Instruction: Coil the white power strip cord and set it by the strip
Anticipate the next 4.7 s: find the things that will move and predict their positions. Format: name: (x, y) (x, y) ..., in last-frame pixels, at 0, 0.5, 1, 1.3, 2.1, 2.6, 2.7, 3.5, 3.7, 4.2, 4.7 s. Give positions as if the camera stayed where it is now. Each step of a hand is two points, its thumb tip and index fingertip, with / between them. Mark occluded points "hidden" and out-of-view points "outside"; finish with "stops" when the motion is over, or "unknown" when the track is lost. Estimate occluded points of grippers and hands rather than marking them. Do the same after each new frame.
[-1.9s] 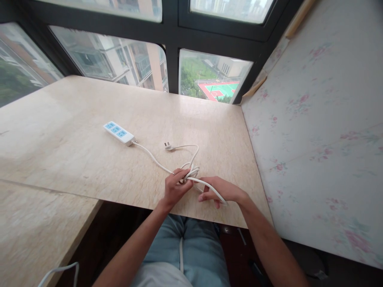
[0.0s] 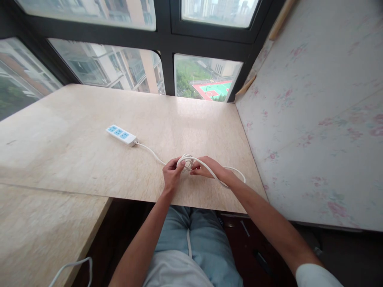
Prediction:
white power strip with cord: (187, 162) (188, 164) (192, 164) (194, 164) (191, 166) (176, 163) (173, 161) (174, 165) (166, 168) (180, 160) (177, 162)
left hand: (184, 161)/(183, 157) (185, 161)/(184, 157) (189, 163)/(188, 158) (189, 163)/(188, 161) (165, 173)/(165, 172) (110, 164)/(108, 167) (96, 163)/(95, 166) (171, 169)/(172, 156) (153, 167)/(149, 169) (124, 165)/(118, 174) (124, 164)/(128, 162)
right hand: (191, 173)/(193, 175) (203, 174)/(209, 179) (210, 167)/(209, 173) (220, 163)/(225, 170) (250, 134)/(250, 138) (248, 121)/(247, 126) (247, 123)/(246, 128) (197, 152)/(198, 146) (190, 163)/(193, 168) (224, 151)/(224, 153) (220, 158)/(222, 164)

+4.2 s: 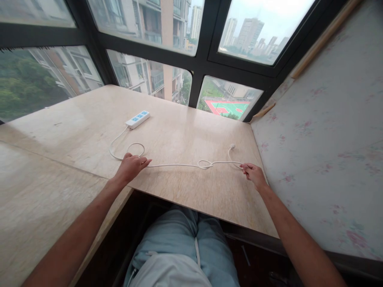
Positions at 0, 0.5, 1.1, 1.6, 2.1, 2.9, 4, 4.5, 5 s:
white power strip with cord: (202, 165) (198, 166) (201, 165) (212, 167) (214, 171) (217, 171) (208, 172) (208, 175) (198, 181)
left hand: (151, 160)/(143, 167) (150, 160)/(152, 159) (197, 169)/(200, 167) (208, 169)/(207, 170) (205, 173)/(204, 174) (213, 173)/(210, 174) (205, 179)/(201, 172) (192, 171)/(193, 172) (183, 178)/(181, 172)
right hand: (241, 165)/(240, 167) (236, 171)/(236, 177) (224, 188)/(221, 180) (215, 174)/(214, 171) (217, 176)/(216, 174) (218, 176)/(215, 174) (215, 177)/(212, 176) (225, 176)/(223, 179) (221, 179)/(219, 180)

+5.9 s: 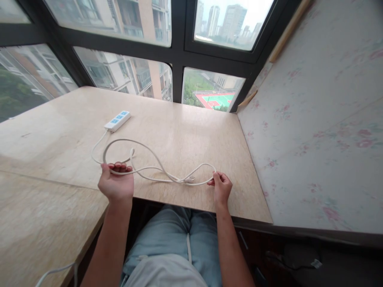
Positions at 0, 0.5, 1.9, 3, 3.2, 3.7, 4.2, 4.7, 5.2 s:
white power strip with cord: (168, 175) (162, 173) (151, 176) (188, 165) (197, 169) (201, 162) (193, 164) (204, 162) (211, 161)
left hand: (105, 163)/(114, 169) (109, 179)/(89, 176) (42, 155)/(26, 153) (209, 187)/(208, 187) (230, 191)/(230, 189) (221, 173)/(217, 181) (202, 175)/(198, 182) (217, 176)/(207, 183) (202, 175)/(200, 156)
right hand: (214, 172)/(213, 174) (214, 171)/(213, 174) (232, 160)/(237, 159) (226, 164)/(226, 158) (227, 175)/(224, 169) (206, 188)/(205, 176) (207, 185)/(206, 179) (206, 183)/(205, 180) (258, 177)/(251, 179)

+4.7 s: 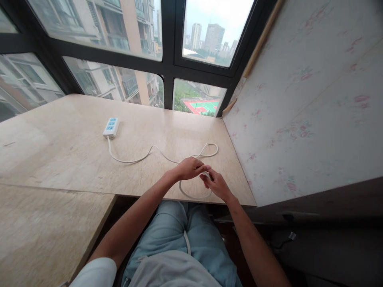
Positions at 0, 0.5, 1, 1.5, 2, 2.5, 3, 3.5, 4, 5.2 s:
white power strip with cord: (197, 158) (204, 156) (195, 162) (180, 152) (178, 152) (193, 161) (193, 162) (193, 165) (191, 171) (196, 180)
left hand: (210, 167)/(202, 175) (197, 170)/(194, 154) (168, 160)/(171, 160) (165, 159)/(165, 161) (164, 154)/(163, 144) (205, 174)/(200, 173) (203, 175)/(200, 176) (193, 174)/(196, 172) (195, 166)/(203, 165) (202, 176)/(213, 163)
right hand: (201, 175)/(199, 174) (240, 163)/(235, 166) (250, 156)/(250, 162) (220, 165)/(219, 168) (212, 170)/(212, 169) (205, 173)/(208, 175) (208, 178)/(209, 175) (213, 170)/(210, 165) (200, 167)/(199, 165) (204, 177)/(201, 173)

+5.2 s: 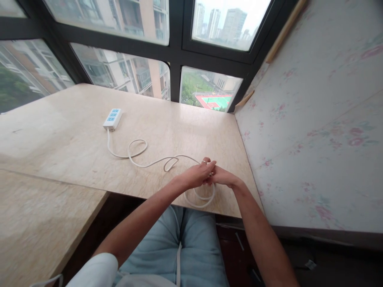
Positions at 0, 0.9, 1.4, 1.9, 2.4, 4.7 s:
white power strip with cord: (194, 185) (200, 182) (193, 176) (191, 175) (194, 177) (187, 166)
left hand: (203, 180)/(216, 167) (174, 187)/(167, 166) (186, 181)/(178, 166) (188, 189)/(184, 167) (181, 165)/(180, 156) (140, 178)/(134, 182)
right hand: (205, 182)/(202, 177) (207, 178)/(211, 179) (217, 171)/(214, 175) (215, 175)/(210, 180) (220, 177)/(213, 178) (254, 161)/(253, 164)

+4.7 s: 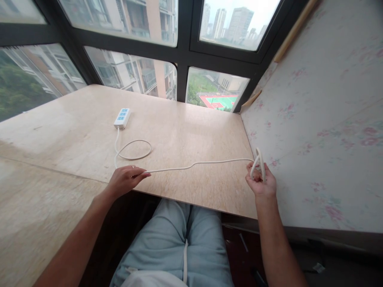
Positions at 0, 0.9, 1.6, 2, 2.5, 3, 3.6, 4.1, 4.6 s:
white power strip with cord: (194, 164) (204, 151) (205, 163) (203, 160) (199, 177) (196, 180) (200, 173) (203, 160) (195, 152)
left hand: (149, 174)/(144, 178) (191, 149)/(191, 143) (201, 158)/(208, 162) (199, 152)/(202, 161) (212, 168)/(204, 174) (212, 172)/(211, 168) (188, 173)/(192, 176) (183, 160)/(202, 165) (195, 149)/(193, 156)
right hand: (262, 161)/(261, 163) (241, 170)/(237, 167) (232, 168)/(223, 171) (221, 169)/(213, 169) (203, 178)/(200, 174) (207, 169)/(205, 177) (223, 157)/(220, 170) (237, 157)/(226, 164) (216, 161)/(209, 167)

